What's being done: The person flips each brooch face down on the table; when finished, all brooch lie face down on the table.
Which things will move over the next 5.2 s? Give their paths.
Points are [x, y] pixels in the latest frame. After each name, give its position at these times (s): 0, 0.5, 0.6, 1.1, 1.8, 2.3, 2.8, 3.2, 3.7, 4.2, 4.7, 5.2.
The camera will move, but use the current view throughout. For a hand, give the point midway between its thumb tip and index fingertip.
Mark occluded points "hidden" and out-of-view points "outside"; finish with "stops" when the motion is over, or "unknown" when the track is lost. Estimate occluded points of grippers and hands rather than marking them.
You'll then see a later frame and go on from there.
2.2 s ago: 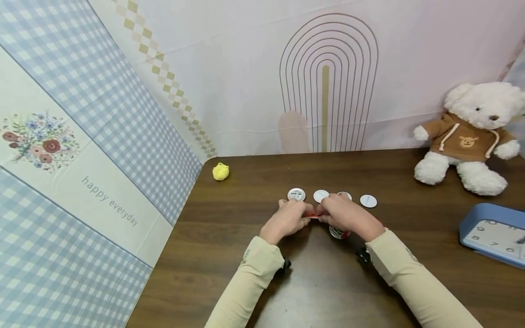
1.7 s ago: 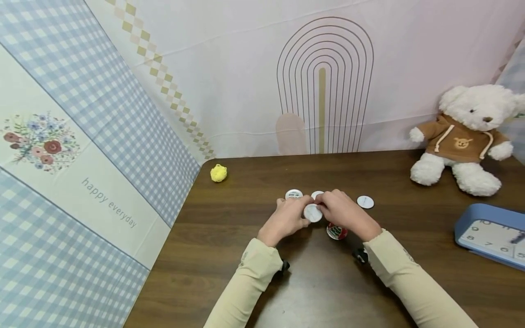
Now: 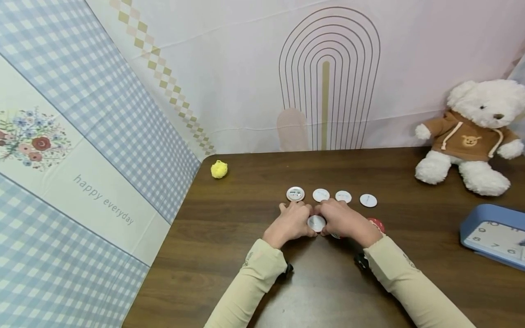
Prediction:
round brooch with red and green face and white back: [337, 234] [337, 234] [337, 234] [337, 234] [337, 234] [341, 228] [338, 226] [338, 223] [340, 217] [338, 212] [341, 215] [343, 218]
left hand: [314, 227] [314, 228] [315, 228] [316, 225] [333, 226] [337, 230] [338, 230] [338, 227] [333, 220] [334, 206] [337, 209] [338, 210]
right hand: [320, 226] [321, 227] [321, 227] [326, 227] [343, 229] [346, 230] [346, 231] [346, 228] [346, 220] [342, 214] [343, 219] [344, 221]

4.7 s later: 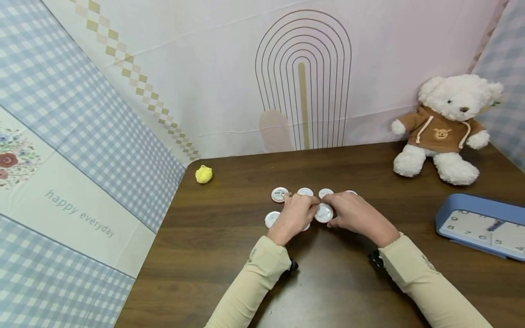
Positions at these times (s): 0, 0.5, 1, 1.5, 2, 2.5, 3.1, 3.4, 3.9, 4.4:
round brooch with red and green face and white back: [323, 213] [325, 215] [327, 220] [329, 223] [330, 223] [330, 223] [332, 223] [332, 223] hidden hidden
left hand: [320, 208] [321, 208] [323, 224] [327, 225] [327, 224] [326, 221] [333, 219] [342, 224] [350, 225] [350, 226]
right hand: [326, 216] [327, 219] [331, 223] [332, 228] [334, 228] [335, 228] [341, 225] [350, 223] [359, 226] [360, 230]

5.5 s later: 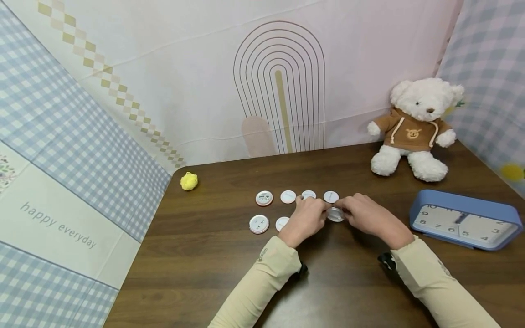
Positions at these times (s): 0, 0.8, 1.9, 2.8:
right hand: [339, 212] [338, 212] [337, 217] [336, 223]

